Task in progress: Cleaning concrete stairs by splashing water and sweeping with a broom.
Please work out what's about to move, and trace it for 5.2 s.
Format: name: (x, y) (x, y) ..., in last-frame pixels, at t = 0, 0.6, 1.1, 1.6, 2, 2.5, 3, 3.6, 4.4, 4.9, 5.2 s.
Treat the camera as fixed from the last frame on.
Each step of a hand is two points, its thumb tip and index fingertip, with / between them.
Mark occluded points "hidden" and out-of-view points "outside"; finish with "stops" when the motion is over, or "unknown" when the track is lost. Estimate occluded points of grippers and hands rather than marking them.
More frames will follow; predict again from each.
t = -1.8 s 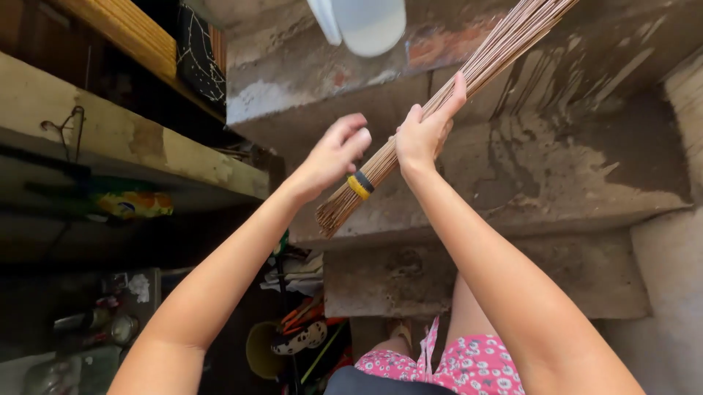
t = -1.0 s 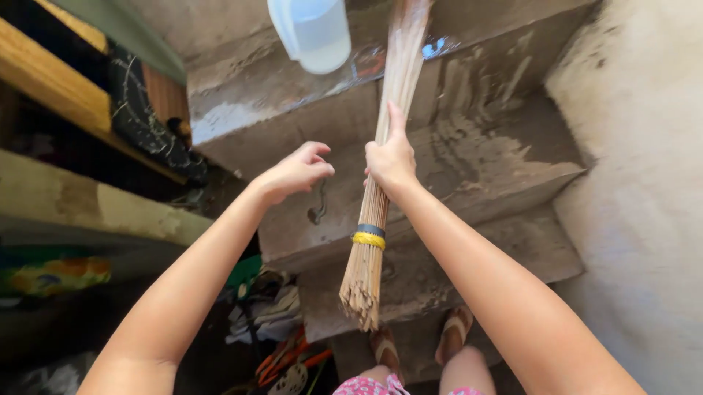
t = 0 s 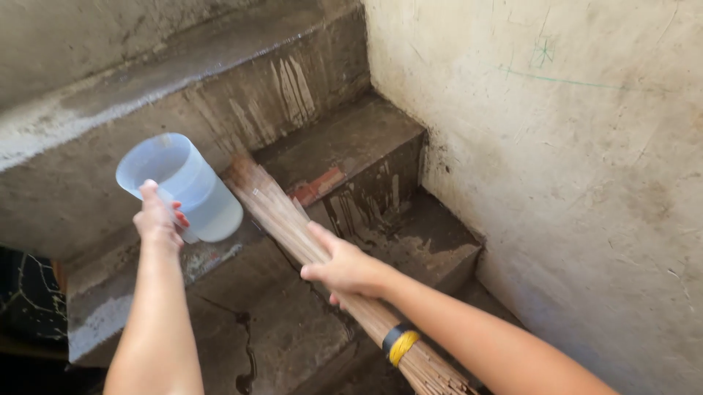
stick broom with yellow band: (335, 272) (334, 281) (359, 274) (364, 260) (452, 240) (435, 207) (372, 215) (348, 201) (364, 243) (335, 275) (327, 253)
left hand: (147, 179)/(175, 201) (287, 215)/(263, 208) (313, 217)/(299, 213) (324, 208)/(314, 206) (339, 191)/(331, 192) (344, 152)/(335, 155) (334, 151)/(328, 159) (313, 165)/(308, 173) (329, 216)/(325, 217) (233, 252)/(226, 240) (204, 239)/(175, 232)
right hand: (306, 273)/(314, 227) (319, 271)/(322, 232) (340, 274)/(342, 242) (343, 249)/(342, 214) (435, 223)/(444, 198) (416, 184)/(421, 169) (368, 185)/(388, 180) (345, 184)/(364, 167) (355, 228)/(383, 210) (316, 253)/(333, 216) (299, 236)/(302, 213)

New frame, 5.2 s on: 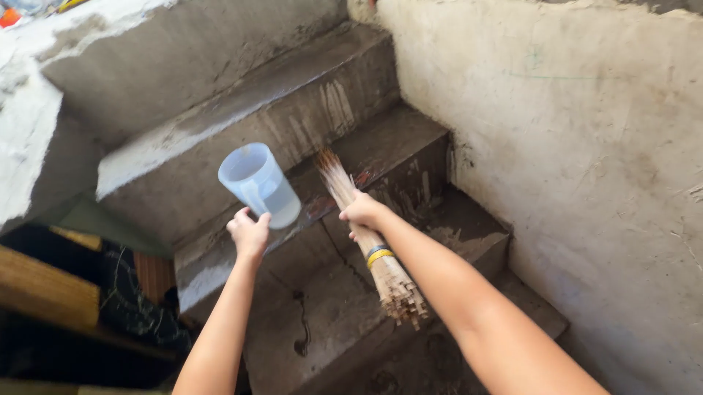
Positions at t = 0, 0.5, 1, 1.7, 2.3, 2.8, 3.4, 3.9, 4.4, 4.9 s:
stick broom with yellow band: (365, 230) (365, 239) (379, 244) (366, 296) (345, 306) (304, 323) (357, 303) (348, 278) (379, 259) (455, 224)
translucent plastic pitcher: (260, 188) (250, 188) (254, 217) (282, 317) (290, 332) stops
left hand: (269, 220)/(248, 215) (258, 186)/(237, 184) (250, 212)/(233, 220) (284, 325)/(271, 326) (294, 353)/(276, 348) (262, 302)/(256, 296) (283, 277)/(282, 270) (309, 255)/(301, 244) (338, 213)/(325, 205) (369, 198)/(351, 192)
right hand: (341, 215)/(344, 198) (360, 231)/(357, 207) (370, 240)/(363, 210) (343, 293)/(334, 249) (316, 307)/(310, 259) (280, 322)/(276, 297) (335, 304)/(334, 289) (321, 273)/(320, 260) (351, 245)/(353, 221) (427, 202)/(431, 182)

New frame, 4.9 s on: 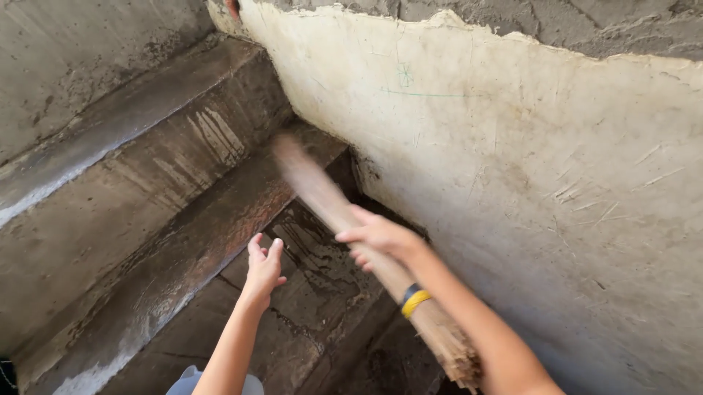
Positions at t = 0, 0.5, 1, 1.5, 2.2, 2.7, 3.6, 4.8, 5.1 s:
stick broom with yellow band: (373, 252) (388, 244) (353, 213) (356, 201) (313, 253) (358, 261) (341, 262) (341, 228) (372, 254)
left hand: (279, 240)/(260, 234) (294, 214)/(277, 211) (301, 191)/(289, 191) (303, 188)/(293, 189) (292, 196)/(286, 196) (293, 218)/(289, 218) (318, 223)/(303, 218) (308, 226)/(298, 226) (321, 222)/(311, 220)
right hand: (339, 239)/(342, 209) (363, 235)/(365, 210) (338, 213)/(336, 199) (339, 186)/(336, 179) (307, 228)/(316, 209) (350, 239)/(356, 223) (326, 254)/(314, 231) (325, 213)/(326, 204) (362, 240)/(364, 223)

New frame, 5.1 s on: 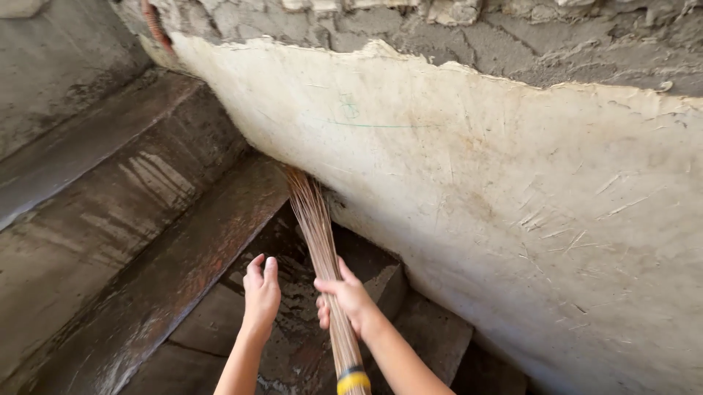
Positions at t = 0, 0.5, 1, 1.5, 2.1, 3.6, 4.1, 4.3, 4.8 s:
stick broom with yellow band: (331, 291) (308, 343) outside outside outside outside outside outside outside
left hand: (270, 260)/(262, 255) (229, 326)/(222, 313) outside outside outside (260, 389)/outside (279, 356)/(283, 372) (282, 352)/(286, 369) (274, 364)/(282, 380)
right hand: (316, 278)/(320, 254) (281, 316)/(292, 285) outside/(211, 385) outside outside outside outside outside outside

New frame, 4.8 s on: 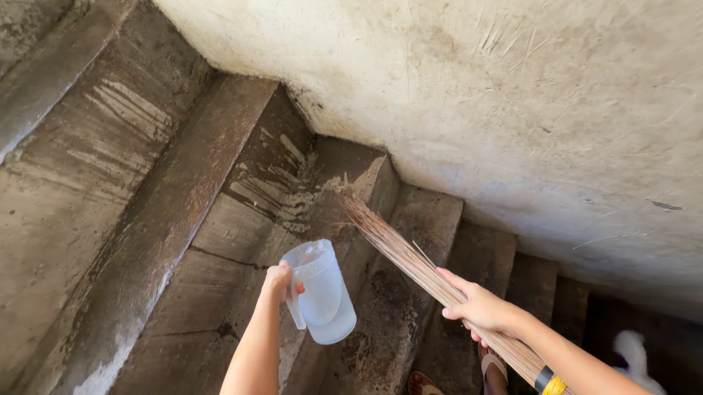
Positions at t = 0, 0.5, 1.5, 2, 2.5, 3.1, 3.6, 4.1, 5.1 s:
stick broom with yellow band: (461, 305) (434, 302) (394, 283) (391, 276) (398, 279) (390, 263) (381, 229) (380, 214) (407, 232)
translucent plastic pitcher: (319, 292) (297, 304) (241, 329) (237, 342) stops
left hand: (285, 261)/(295, 274) (258, 304)/(267, 297) (229, 347)/(210, 352) (322, 266)/(306, 251) (337, 272)/(328, 262) (343, 280)/(340, 271) (326, 238)/(324, 235) (323, 226)/(324, 225) (312, 278)/(309, 276)
right hand: (446, 313)/(440, 269) (414, 313)/(402, 272) (377, 281)/(368, 249) (389, 283)/(384, 265) (392, 287)/(371, 266) (388, 259)/(375, 231) (369, 228)/(369, 207) (362, 193)/(366, 181) (386, 229)/(381, 207)

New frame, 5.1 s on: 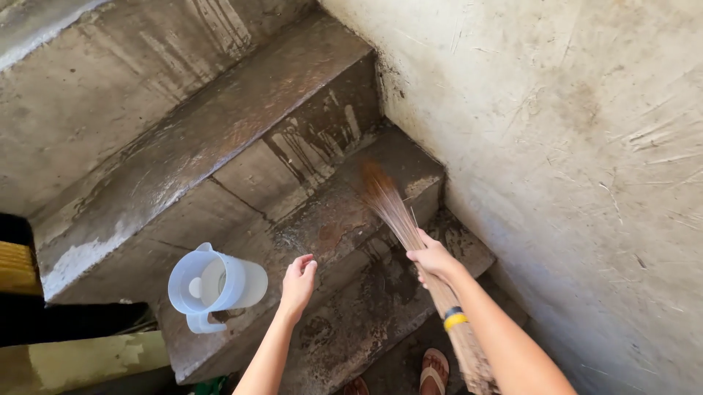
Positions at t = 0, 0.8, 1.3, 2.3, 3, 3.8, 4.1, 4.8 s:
stick broom with yellow band: (428, 269) (423, 248) (426, 306) (380, 325) (285, 251) (315, 307) (335, 274) (361, 241)
translucent plastic pitcher: (216, 285) (216, 285) (216, 285) (216, 285) (216, 285) (233, 283) (216, 274) (188, 218)
left hand: (312, 262)/(311, 256) (343, 236)/(341, 231) (359, 233)/(357, 228) (286, 270)/(283, 256) (166, 298)/(162, 278) (202, 286)/(217, 290) (161, 234)/(177, 248) (133, 157)/(139, 177)
right hand: (409, 255)/(416, 227) (410, 233)/(421, 208) (405, 291)/(406, 254) (347, 313)/(348, 263) (251, 232)/(262, 234) (266, 295)/(277, 236) (292, 269)/(299, 216) (315, 239)/(315, 191)

